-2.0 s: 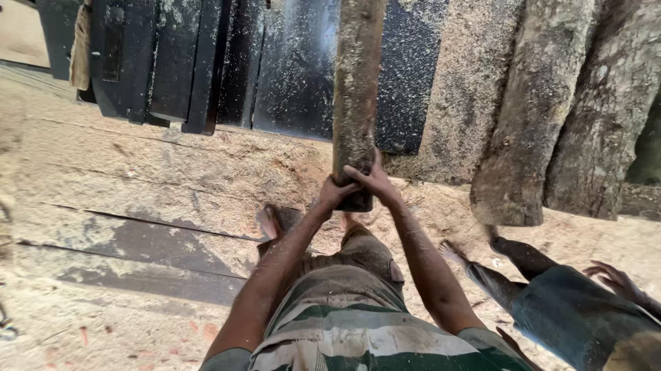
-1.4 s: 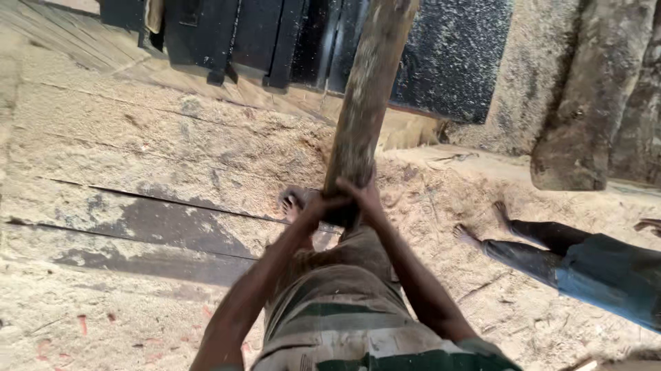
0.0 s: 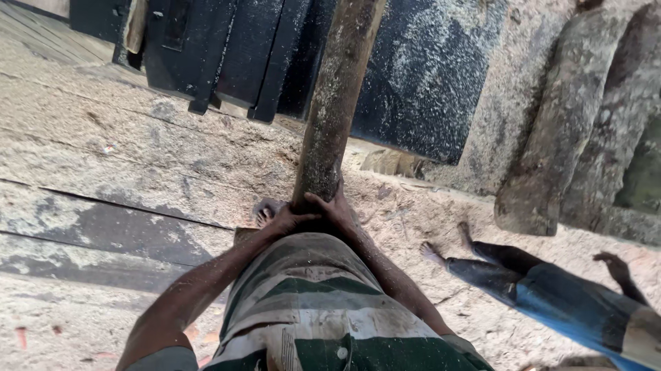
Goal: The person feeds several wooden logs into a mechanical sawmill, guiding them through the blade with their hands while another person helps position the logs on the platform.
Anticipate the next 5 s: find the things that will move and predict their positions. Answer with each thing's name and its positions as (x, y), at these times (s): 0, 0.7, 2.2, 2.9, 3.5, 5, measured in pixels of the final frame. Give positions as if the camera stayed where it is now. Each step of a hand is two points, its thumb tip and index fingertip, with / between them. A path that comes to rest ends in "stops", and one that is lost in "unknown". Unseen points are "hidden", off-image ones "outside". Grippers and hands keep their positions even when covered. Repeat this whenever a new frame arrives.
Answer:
wooden log: (340, 93) outside outside outside (399, 109) (330, 118)
left hand: (317, 217)/(313, 208) (357, 110)/(322, 100) (262, 179)/(258, 181) (246, 267)/(236, 259) (259, 237)/(250, 227) (312, 257)/(280, 213)
right hand: (308, 198)/(343, 168) (337, 71)/(359, 47) outside (407, 107)/(433, 98) (377, 124)/(424, 113) (313, 189)/(339, 176)

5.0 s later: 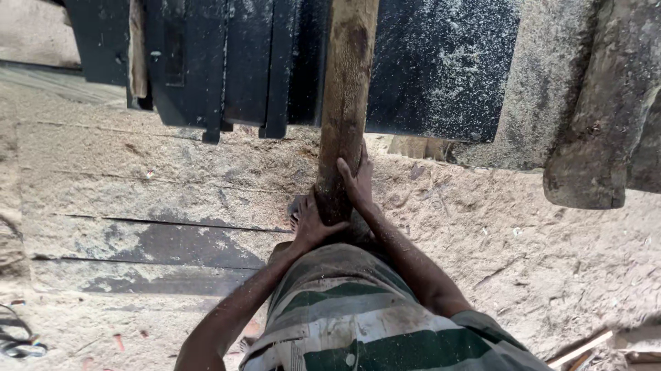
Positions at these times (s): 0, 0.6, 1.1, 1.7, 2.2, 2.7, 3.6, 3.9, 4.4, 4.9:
wooden log: (348, 93) (344, 68) (341, 70) (344, 36) (343, 38) (376, 20) (403, 37) (403, 37) (381, 151) (352, 117)
left hand: (346, 225)/(313, 188) (347, 168)/(313, 133) (350, 116)/(311, 87) (337, 89)/(313, 83) (311, 146)/(311, 150) (277, 185)/(277, 182) (296, 236)/(294, 240) (314, 244)/(307, 245) (343, 256)/(340, 249) (319, 245)/(317, 239)
right hand: (339, 164)/(364, 147) (345, 110)/(363, 99) (345, 58)/(366, 51) (350, 78)/(363, 66) (368, 23)/(375, 9) (379, 6)/outside (378, 109)/(369, 104) (409, 80)/(451, 53) (344, 187)/(392, 165) (315, 171)/(361, 147)

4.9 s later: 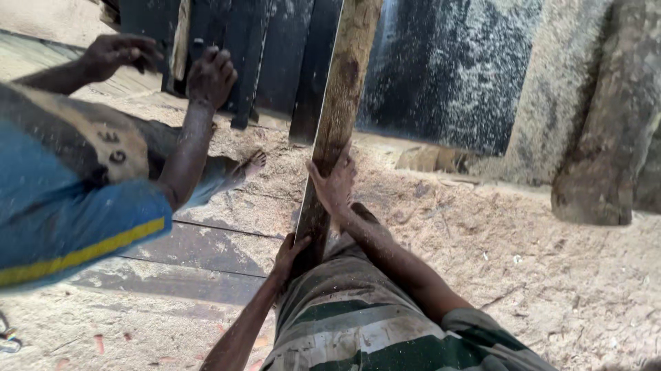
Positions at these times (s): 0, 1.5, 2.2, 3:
wooden log: (340, 108) (333, 24) (335, 15) (339, 39)
left hand: (307, 237)/(307, 232) (341, 152)/(301, 115) (343, 101)/(305, 63) (312, 155)/(311, 119)
right hand: (306, 163)/(353, 141) (310, 118)/(349, 104) (311, 70)/(350, 61) (343, 114)/(351, 101)

